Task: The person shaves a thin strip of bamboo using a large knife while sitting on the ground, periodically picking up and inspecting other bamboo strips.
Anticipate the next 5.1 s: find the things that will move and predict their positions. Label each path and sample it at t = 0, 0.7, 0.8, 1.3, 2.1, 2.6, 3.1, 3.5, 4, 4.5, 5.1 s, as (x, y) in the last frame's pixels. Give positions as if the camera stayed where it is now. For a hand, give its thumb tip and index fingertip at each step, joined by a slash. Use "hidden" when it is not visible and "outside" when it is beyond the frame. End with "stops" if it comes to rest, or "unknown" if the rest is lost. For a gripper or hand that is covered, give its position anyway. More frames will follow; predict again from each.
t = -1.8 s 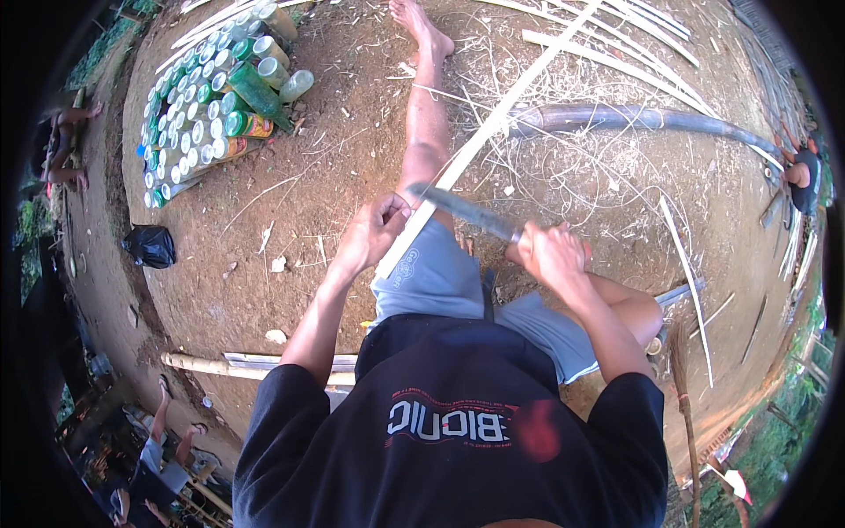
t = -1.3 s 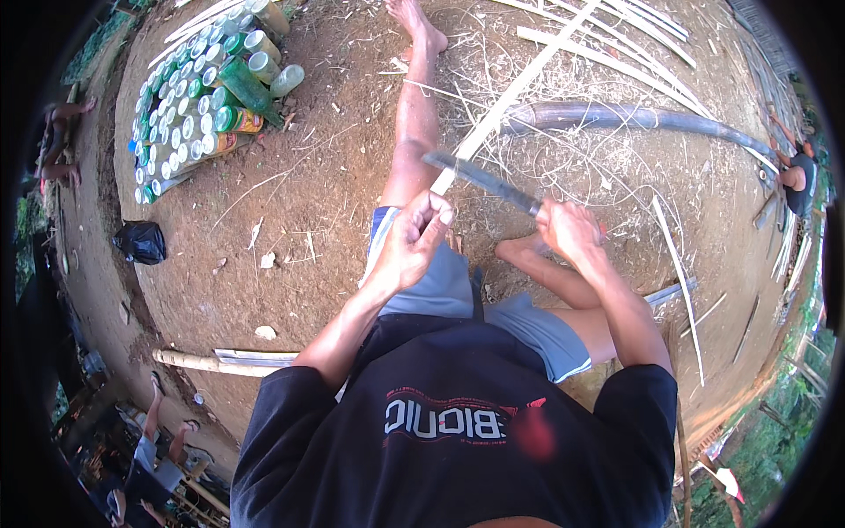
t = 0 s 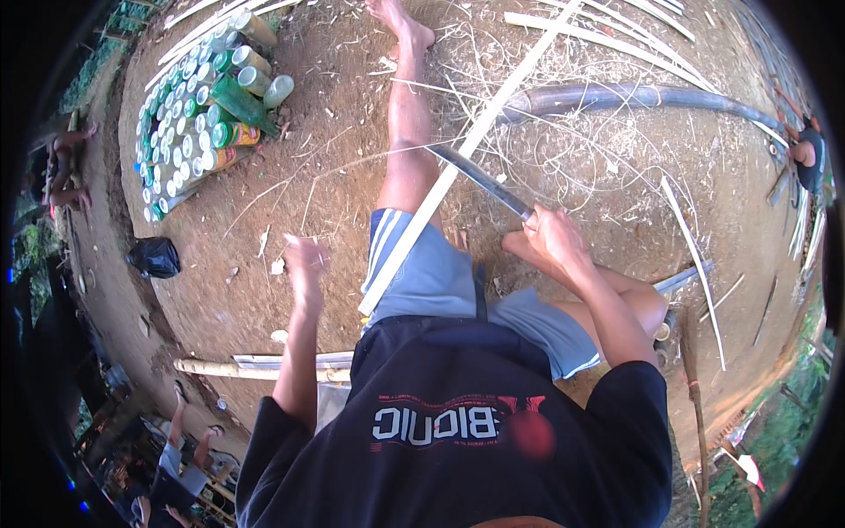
large knife: (486, 183) (475, 202) (459, 222) (487, 200) (466, 201) (466, 138) (518, 108) (490, 122) (502, 121) (479, 178) (504, 132)
long bamboo strip: (469, 145) (468, 132) (460, 137) (462, 135) (460, 132) (438, 142) (487, 95) (436, 142) (468, 97) (449, 161) (445, 173)
left hand: (292, 240)/(310, 241) (392, 270)/(392, 267) (397, 268)/(396, 271) (396, 271)/(392, 276) (379, 291)/(372, 295) (381, 300)/(380, 300) (390, 287)/(389, 285) (366, 289)/(364, 289) (351, 319)/(348, 323) (390, 278)/(394, 296) (377, 303)/(379, 321)
right hand: (533, 223)/(536, 222) (527, 249)/(535, 232) (516, 264)/(524, 248) (542, 218)/(548, 216) (544, 204)/(545, 202) (529, 168)/(535, 166) (559, 155)/(563, 150) (555, 152)/(562, 153) (552, 158)/(555, 155) (541, 206)/(543, 204) (542, 195)/(546, 201)

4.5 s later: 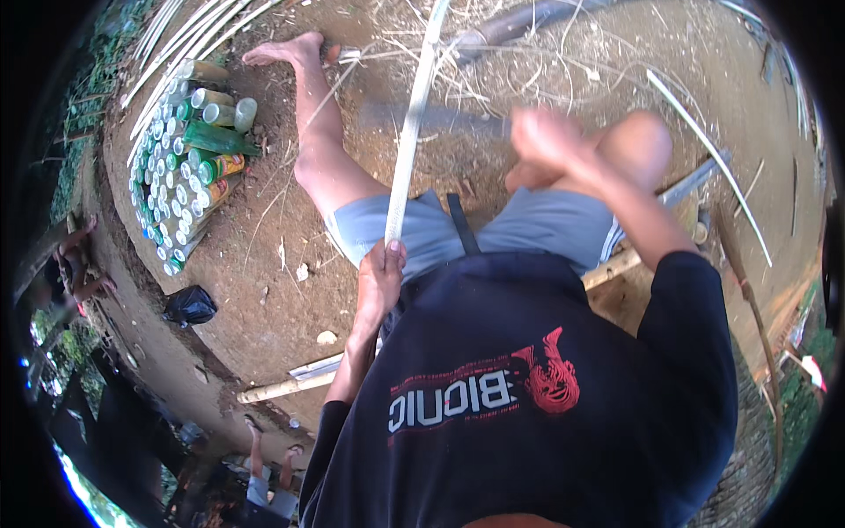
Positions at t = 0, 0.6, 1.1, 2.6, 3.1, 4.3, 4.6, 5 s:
large knife: (449, 121) (457, 70) (446, 147) (451, 57) (459, 103) (450, 178) (455, 165) (486, 75)
long bamboo strip: (415, 116) (413, 127) (418, 118) (418, 95) (415, 108) (428, 125) (433, 117) (429, 134)
left hand: (392, 242)/(403, 259) (388, 270)/(396, 287) (386, 275)/(392, 294) (392, 196)/(402, 212) (385, 224)/(395, 241) (401, 215)/(413, 225) (403, 215)/(414, 228) (404, 224)/(413, 238)
right hand: (520, 127)/(522, 125) (518, 117)/(525, 122) (525, 128)/(526, 129) (517, 95)/(515, 98) (533, 108)/(533, 107) (530, 155)/(533, 148) (532, 153)/(537, 143) (548, 102)/(547, 108)

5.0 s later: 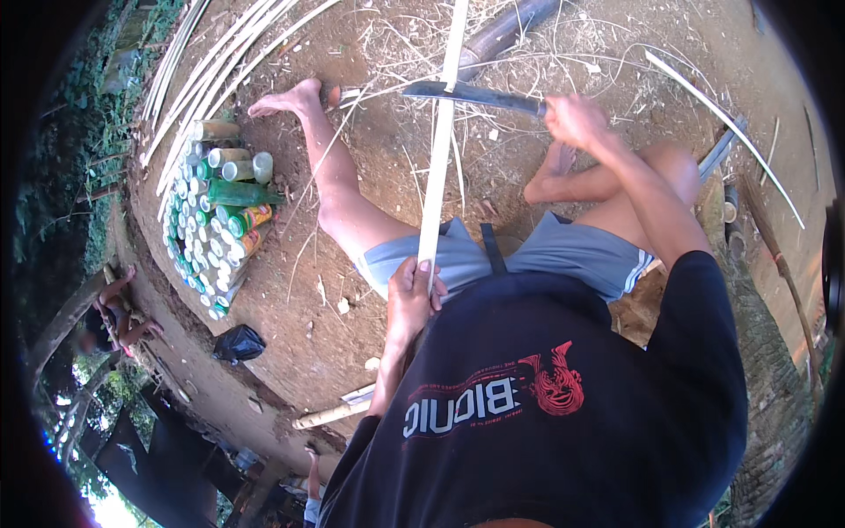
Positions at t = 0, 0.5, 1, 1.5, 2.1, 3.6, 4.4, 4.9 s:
large knife: (485, 96) (465, 132) (460, 104) (488, 43) (490, 32) (455, 80) (491, 118) (455, 136)
long bamboo strip: (437, 172) (428, 165) (418, 150) (421, 141) (425, 145) (418, 139) (415, 155) (422, 156)
left hand: (425, 263)/(437, 274) (411, 283)/(423, 293) (399, 306)/(408, 314) (390, 327)/(401, 336) (380, 348)/(390, 360) (396, 234)/(408, 249) (391, 248)/(382, 246) (427, 152)/(438, 162)
right hand: (551, 114)/(552, 120) (535, 127)/(536, 124) (525, 118)/(527, 122) (543, 79)/(542, 79) (547, 56)/(547, 56) (518, 98)/(518, 99) (530, 147)/(537, 150) (522, 150)/(528, 143)

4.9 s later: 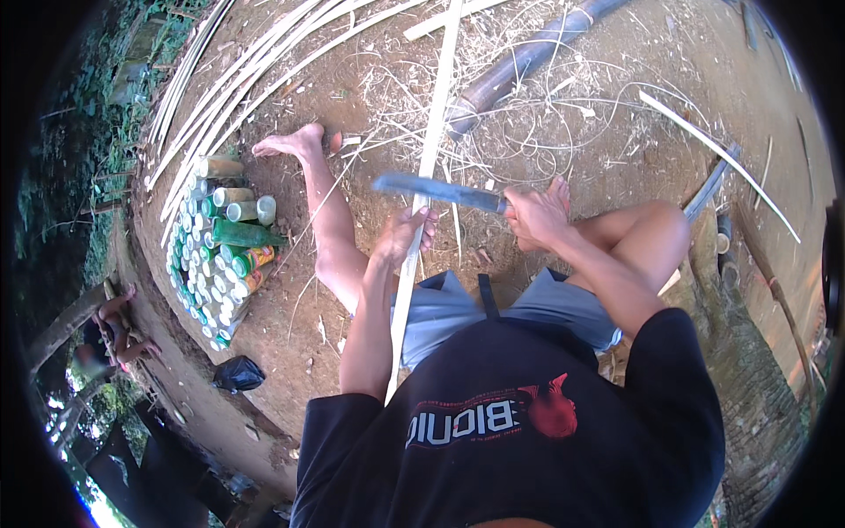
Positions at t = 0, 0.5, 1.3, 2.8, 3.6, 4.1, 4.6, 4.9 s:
large knife: (452, 193) (496, 97) (463, 214) (464, 127) (467, 89) (486, 45) (482, 71) (460, 152)
long bamboo strip: (420, 211) (418, 227) (425, 236) (418, 233) (415, 193) (408, 201) (399, 197) (414, 188)
left hand: (425, 208)/(435, 217) (419, 241)/(427, 255) (415, 256)/(427, 272) (402, 322)/(415, 337) (365, 387)/(375, 404) (365, 397)/(377, 409) (371, 229)/(371, 231) (403, 230)/(411, 249)
right hand: (516, 206)/(522, 199) (531, 148)/(534, 150) (528, 204)/(532, 199) (527, 161)/(524, 159) (516, 122)/(517, 121) (523, 84)/(528, 84) (510, 114)/(517, 118) (517, 147)/(519, 147)

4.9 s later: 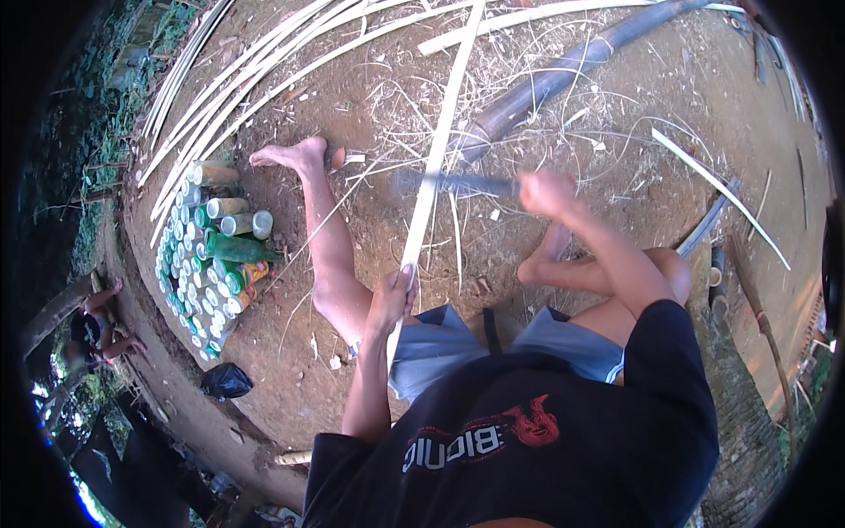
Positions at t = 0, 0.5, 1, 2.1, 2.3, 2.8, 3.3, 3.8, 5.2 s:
large knife: (467, 185) (445, 184) (472, 142) (438, 199) (474, 111) (454, 226) (471, 142) (451, 220) (501, 177)
long bamboo strip: (420, 222) (410, 228) (414, 236) (403, 225) (414, 228) (409, 244) (412, 246) (408, 238) (387, 252)
left hand: (406, 265)/(414, 285) (393, 307)/(400, 329) (382, 341)/(389, 362) (396, 271)/(404, 292) (397, 306)/(405, 327) (392, 335)/(399, 354) (391, 345)/(399, 364) (375, 370)/(382, 389) (367, 340)/(372, 360)
right hand: (527, 184)/(528, 183) (515, 189)/(517, 191) (526, 163)/(525, 159) (502, 206)/(500, 203) (522, 151)/(523, 150) (523, 211)/(521, 210) (519, 190)/(521, 192) (518, 199)/(513, 195) (514, 224)/(522, 220)

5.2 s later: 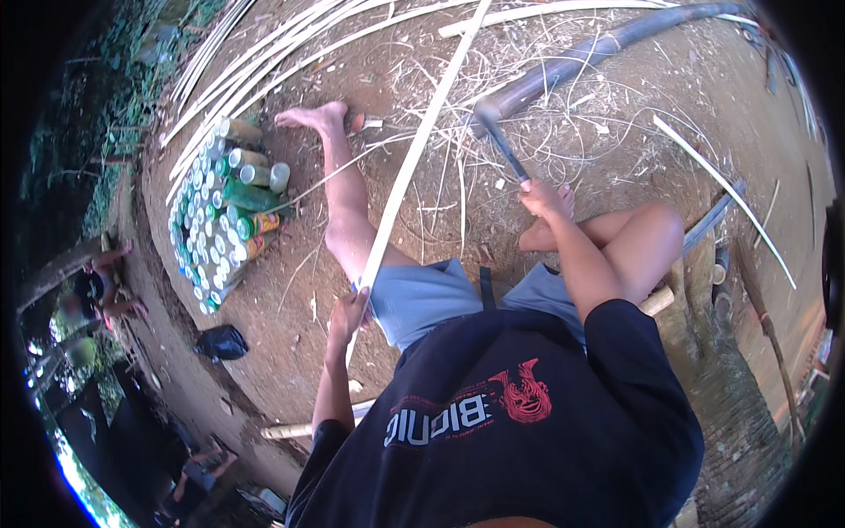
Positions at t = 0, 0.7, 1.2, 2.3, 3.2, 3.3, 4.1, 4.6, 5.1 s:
large knife: (506, 149) (509, 155) (511, 155) (516, 151) (507, 158) (508, 158) (438, 195) (433, 244) (451, 103)
long bamboo strip: (393, 205) (391, 233) (392, 254) (403, 257) (406, 185) (406, 153) (394, 225) (395, 205) (397, 176)
left hand: (365, 288)/(367, 311) (373, 287)/(371, 301) (382, 304)/(368, 296) (351, 411)/(343, 397) (373, 368)/(373, 385) (378, 331)/(379, 343) (379, 271)/(394, 283) (375, 282)/(387, 294) (361, 309)/(371, 325)
right hand: (516, 193)/(525, 191) (520, 198)/(528, 195) (522, 199)/(530, 198) (525, 193)/(534, 189) (518, 203)/(524, 195) (523, 202)/(531, 196) (492, 244)/(502, 236) (504, 204)/(508, 203) (509, 129)/(510, 125)

